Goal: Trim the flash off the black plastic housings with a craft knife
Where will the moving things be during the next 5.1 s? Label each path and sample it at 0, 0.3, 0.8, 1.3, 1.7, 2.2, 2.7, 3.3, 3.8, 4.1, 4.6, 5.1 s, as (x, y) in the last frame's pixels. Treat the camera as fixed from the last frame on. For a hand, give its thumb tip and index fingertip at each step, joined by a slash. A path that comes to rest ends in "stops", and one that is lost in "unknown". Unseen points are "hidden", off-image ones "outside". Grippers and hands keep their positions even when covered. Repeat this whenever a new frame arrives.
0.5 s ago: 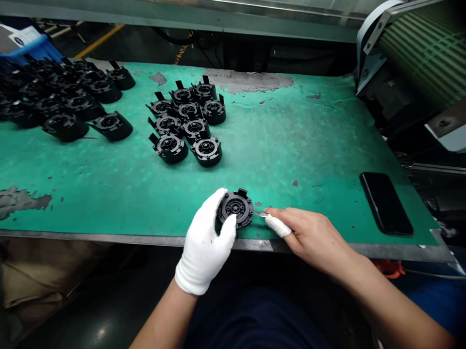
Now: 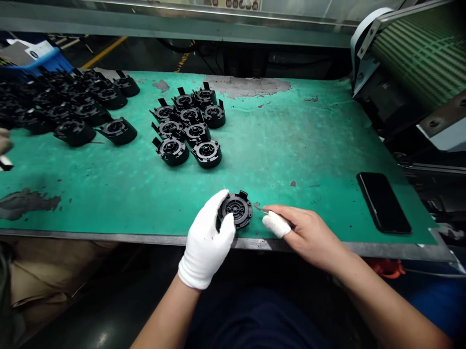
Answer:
craft knife: (268, 213) (258, 226) (288, 242) (297, 239) (292, 259) (291, 271) (275, 258) (264, 253) (262, 253) (262, 251) (279, 260) (277, 266)
black plastic housing: (235, 211) (235, 219) (255, 267) (257, 250) (256, 243) (257, 264) (241, 257) (247, 254) (247, 255) (247, 253) (249, 256) (252, 266)
left hand: (231, 215)/(227, 193) (233, 215)/(226, 194) (281, 317)/(247, 236) (273, 270)/(240, 222) (259, 257)/(244, 221) (240, 265)/(247, 241) (228, 252)/(235, 234) (239, 249)/(244, 233) (237, 255)/(245, 239) (240, 251)/(246, 236) (242, 252)/(249, 241) (250, 265)/(259, 251)
right hand: (271, 224)/(260, 209) (248, 237)/(241, 210) (272, 242)/(270, 260) (277, 239)/(276, 256) (271, 273)/(263, 234) (267, 290)/(263, 254) (284, 267)/(266, 260) (274, 260)/(264, 269) (272, 260)/(264, 272) (271, 259)/(272, 274) (271, 263)/(270, 270) (269, 271)/(260, 253)

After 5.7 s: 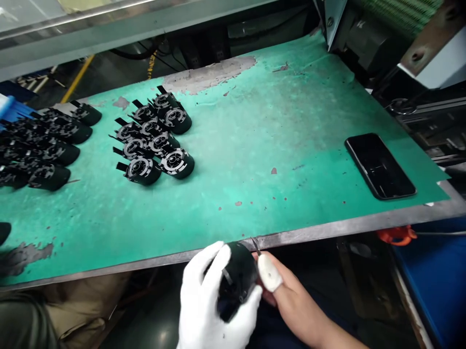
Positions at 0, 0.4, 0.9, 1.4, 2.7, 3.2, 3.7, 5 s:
craft knife: (259, 252) (249, 257) (248, 253) (248, 256) (247, 257) (243, 254) (246, 258) hidden
black plastic housing: (236, 276) (228, 263) (227, 261) (227, 264) (228, 268) (227, 267) (228, 270) (148, 195)
left hand: (244, 280)/(230, 252) (237, 263)/(230, 244) (237, 261)/(233, 249) (238, 261)/(233, 253) (240, 264)/(236, 267) (238, 264)/(236, 272) (239, 266)/(238, 271) (152, 219)/(150, 211)
right hand: (259, 262)/(245, 263) (253, 262)/(239, 269) (254, 260)/(247, 274) (255, 262)/(245, 272) (255, 262)/(249, 275) (249, 256)/(247, 277) (257, 265)/(256, 280) unknown

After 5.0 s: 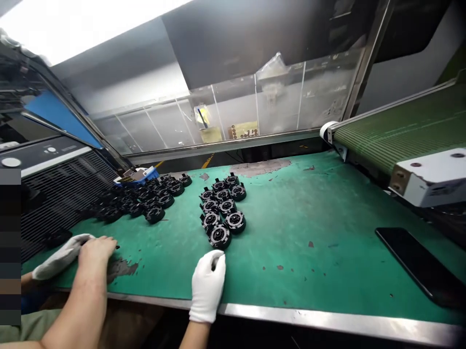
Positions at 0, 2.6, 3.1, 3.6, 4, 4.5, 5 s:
craft knife: hidden (346, 272) (344, 275) (341, 278) (341, 266) (321, 291) (342, 257)
black plastic housing: hidden (271, 292) (167, 230) (166, 214) (173, 214) stops
black plastic housing: hidden (287, 261) (287, 261) (287, 261) (290, 254) (290, 277) (291, 275)
left hand: (221, 256)/(219, 250) (279, 314)/(257, 264) (168, 243)/(157, 240) (180, 212)/(178, 209) (300, 276)/(279, 231) (301, 291)/(279, 252) (297, 288)/(280, 249)

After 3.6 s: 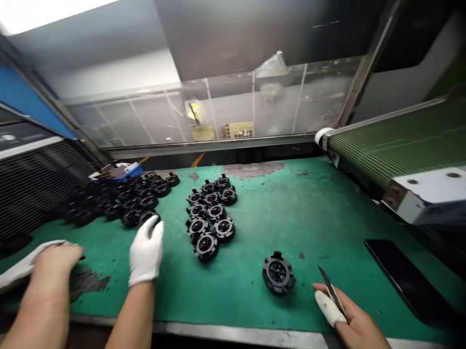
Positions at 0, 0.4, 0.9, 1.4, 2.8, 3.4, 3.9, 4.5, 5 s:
craft knife: (333, 293) (334, 283) (315, 312) (334, 272) (278, 286) (304, 250) (277, 287) (274, 289) (273, 289)
black plastic housing: (278, 273) (282, 269) (282, 294) (283, 292) (251, 288) (254, 289) stops
left hand: (164, 221)/(162, 217) (292, 292)/(272, 243) (294, 310)/(272, 266) (289, 307)/(273, 263) (271, 304)/(247, 256) (263, 299)/(252, 255) (274, 301)/(246, 265) stops
right hand: (323, 307)/(315, 290) (333, 291)/(318, 283) (338, 333)/(313, 306) (356, 292)/(335, 271) (298, 294)/(282, 283) (321, 262)/(305, 250) (299, 298)/(279, 285) (292, 294)/(274, 286) (297, 297)/(276, 286)

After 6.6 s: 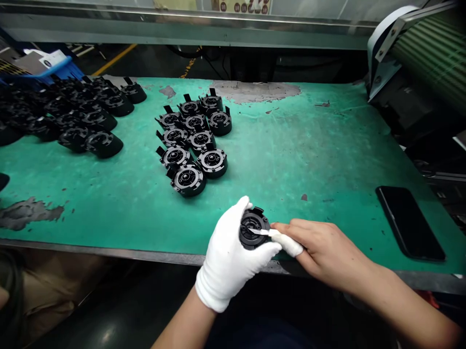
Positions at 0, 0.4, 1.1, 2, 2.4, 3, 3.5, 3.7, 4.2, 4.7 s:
craft knife: (267, 233) (266, 228) (266, 229) (270, 237) (271, 230) (275, 228) (270, 232) (268, 229) (278, 218) (288, 220)
left hand: (275, 244)/(245, 201) (274, 243)/(247, 202) (276, 243)/(247, 202) (275, 243)/(247, 202) (277, 247)/(247, 203) (278, 250)/(248, 205) (277, 247)/(248, 205) (276, 246)/(246, 204) (276, 244)/(246, 204) (274, 245)/(249, 236)
right hand: (290, 241)/(270, 231) (292, 236)/(270, 225) (295, 234)/(274, 224) (288, 250)/(279, 256) (298, 243)/(289, 246) (289, 239)/(273, 238) (294, 241)/(277, 233) (295, 239)/(275, 229) (293, 229)/(276, 220) (306, 231)/(285, 221)

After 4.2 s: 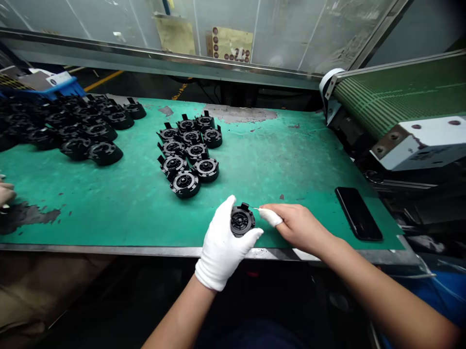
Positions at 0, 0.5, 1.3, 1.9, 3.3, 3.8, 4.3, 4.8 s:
craft knife: (260, 209) (268, 211) (256, 206) (262, 224) (265, 223) (263, 232) (258, 208) (265, 224)
left hand: (258, 229)/(234, 199) (257, 230)/(236, 223) (257, 230)/(235, 201) (257, 230)/(236, 202) (258, 234)/(236, 202) (260, 235)/(237, 206) (257, 255)/(233, 224) (259, 238)/(235, 203)
right hand: (271, 217)/(259, 212) (281, 217)/(266, 212) (268, 210)/(257, 207) (275, 226)/(264, 230) (285, 235)/(264, 225) (283, 246)/(264, 235) (262, 220)/(256, 224) (280, 234)/(267, 229)

